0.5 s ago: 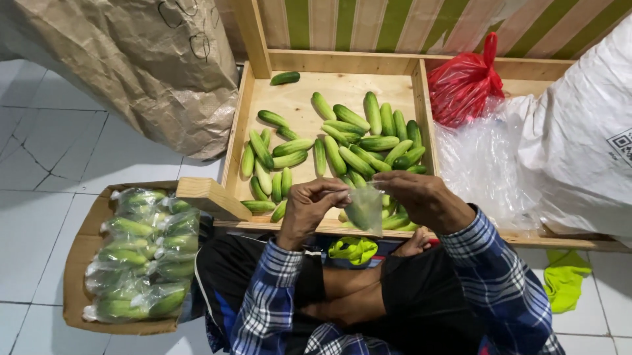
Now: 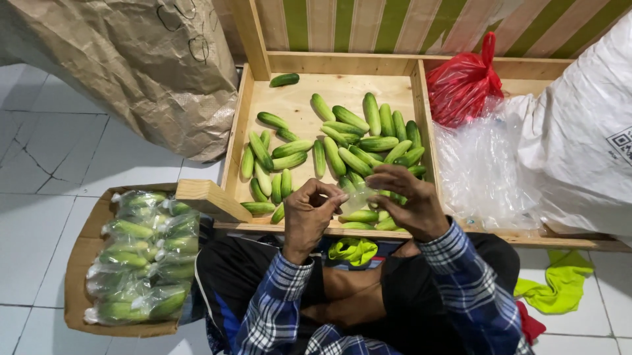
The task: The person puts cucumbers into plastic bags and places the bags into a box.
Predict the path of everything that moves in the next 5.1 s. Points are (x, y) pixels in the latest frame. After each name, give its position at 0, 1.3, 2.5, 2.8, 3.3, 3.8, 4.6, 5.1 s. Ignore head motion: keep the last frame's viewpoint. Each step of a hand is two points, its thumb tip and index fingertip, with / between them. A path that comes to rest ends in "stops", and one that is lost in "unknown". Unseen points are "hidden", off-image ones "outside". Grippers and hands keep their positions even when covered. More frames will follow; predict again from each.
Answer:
clear plastic bag of cucumbers: (358, 201) (353, 205) (358, 222) (357, 230) (365, 218) (363, 220) (352, 244) (350, 247)
left hand: (349, 194)/(338, 196) (342, 199)/(334, 187) (367, 209)/(361, 201) (364, 212)/(359, 196) (365, 214)/(365, 206) (367, 215)/(369, 208) (365, 233)/(367, 212) (364, 227)/(368, 232)
right hand: (368, 199)/(371, 168) (368, 196)/(370, 183) (362, 210)/(367, 180) (362, 218)/(366, 211) (369, 207)/(378, 202) (367, 212)/(374, 205) (363, 241)/(362, 226) (366, 231)/(364, 219)

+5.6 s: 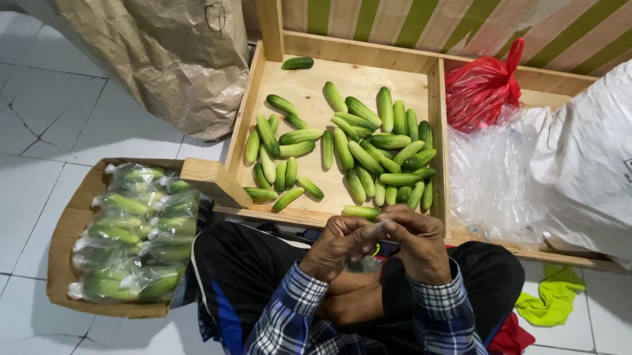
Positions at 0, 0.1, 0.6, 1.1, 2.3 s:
left hand: (374, 228)/(377, 238) (378, 228)/(381, 238) (371, 223)/(368, 229) (376, 229)/(378, 239) (379, 227)/(380, 236)
right hand: (386, 223)/(385, 218) (387, 223)/(386, 217) (381, 228)/(380, 210) (383, 236)/(384, 229) (385, 235)/(388, 223)

